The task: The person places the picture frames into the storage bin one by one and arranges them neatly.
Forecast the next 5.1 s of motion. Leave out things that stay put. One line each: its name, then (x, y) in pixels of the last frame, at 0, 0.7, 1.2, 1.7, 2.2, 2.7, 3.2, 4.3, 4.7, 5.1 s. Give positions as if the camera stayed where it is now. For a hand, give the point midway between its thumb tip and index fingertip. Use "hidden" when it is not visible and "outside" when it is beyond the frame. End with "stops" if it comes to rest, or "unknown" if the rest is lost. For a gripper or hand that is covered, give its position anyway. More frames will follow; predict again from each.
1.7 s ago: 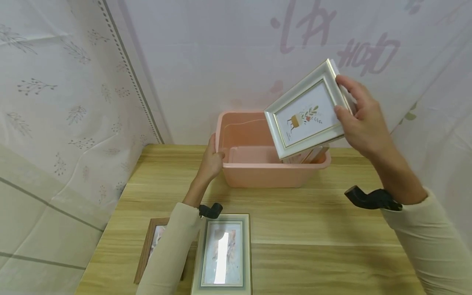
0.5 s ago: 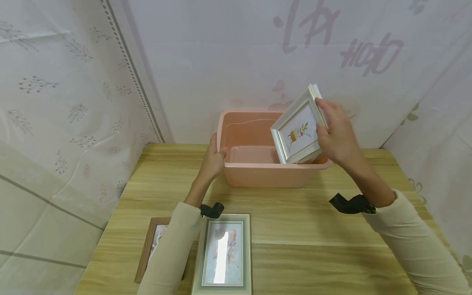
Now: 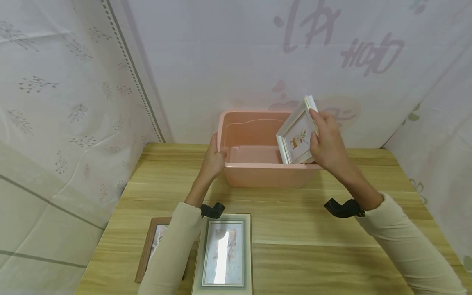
white picture frame with deer print: (299, 135) (294, 142) (291, 144) (287, 142) (288, 142) (290, 142) (290, 142) (297, 145) stops
right hand: (309, 119) (302, 130) (297, 135) (288, 137) (289, 136) (291, 137) (291, 138) (272, 159) (259, 179) (252, 190)

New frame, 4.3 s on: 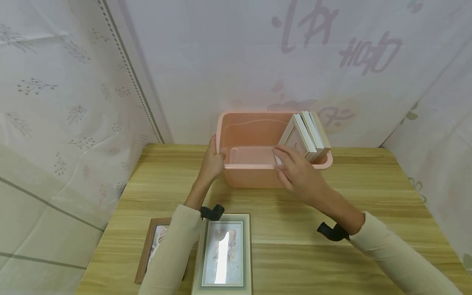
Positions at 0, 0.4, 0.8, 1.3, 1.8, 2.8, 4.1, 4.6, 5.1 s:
champagne and blue picture frame with flower print: (223, 255) (223, 255) (223, 255) (223, 255) (223, 255) (223, 255) (235, 246) (241, 240) (245, 237)
right hand: (270, 159) (257, 179) (250, 189) (242, 202) (236, 212) (230, 221) (235, 211) (241, 208) (243, 203)

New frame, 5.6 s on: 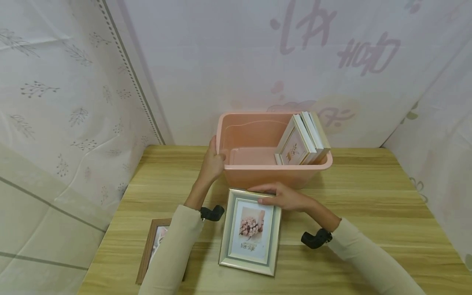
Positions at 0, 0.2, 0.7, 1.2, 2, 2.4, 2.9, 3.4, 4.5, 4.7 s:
champagne and blue picture frame with flower print: (251, 230) (254, 227) (259, 221) (265, 212) (272, 198) (279, 183) (287, 169) (293, 160) (299, 142) (300, 137)
right hand: (249, 196) (252, 194) (257, 188) (264, 181) (275, 166) (285, 151) (298, 136) (307, 126) (317, 110) (318, 107)

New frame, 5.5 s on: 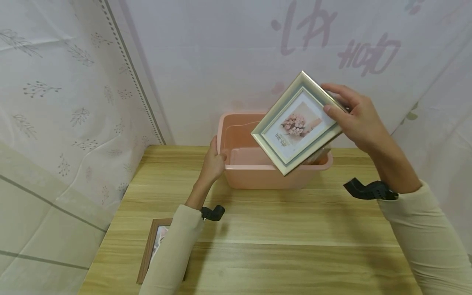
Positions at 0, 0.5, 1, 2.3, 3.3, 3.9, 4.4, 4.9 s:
champagne and blue picture frame with flower print: (299, 124) (293, 119) (294, 118) (287, 137) (280, 146) (277, 145) (277, 142) (279, 141)
right hand: (319, 94) (315, 97) (311, 102) (294, 125) (282, 138) (276, 142) stops

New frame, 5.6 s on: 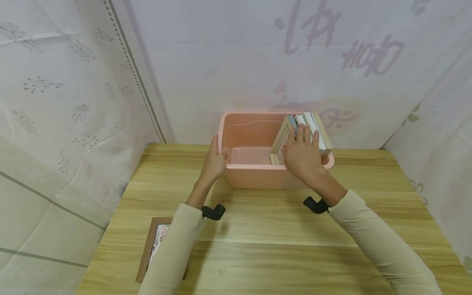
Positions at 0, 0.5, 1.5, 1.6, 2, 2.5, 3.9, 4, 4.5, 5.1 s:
brown wooden picture frame: (159, 247) (159, 247) (159, 247) (159, 247) (159, 247) (159, 247) (173, 241) (175, 238) (186, 207) (195, 165)
left hand: (216, 142) (216, 141) (217, 138) (216, 137) (203, 152) (184, 187) (181, 215) (183, 212) (189, 180) (193, 141)
right hand: (286, 138) (289, 134) (303, 145) stops

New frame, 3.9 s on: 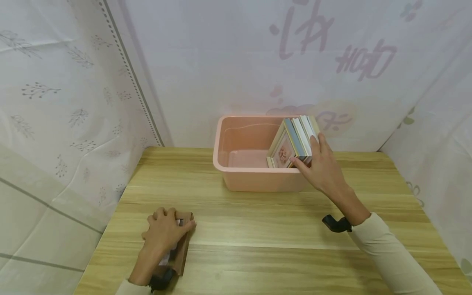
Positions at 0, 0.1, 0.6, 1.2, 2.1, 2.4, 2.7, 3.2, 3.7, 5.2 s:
brown wooden picture frame: (168, 244) (171, 241) (180, 210) (187, 168) (212, 134) (224, 120) (240, 115) (255, 116) (263, 123) (276, 140)
left hand: (178, 218) (180, 215) (186, 183) (190, 145) (215, 111) (224, 99) (241, 97) (258, 105) (265, 115) (276, 145)

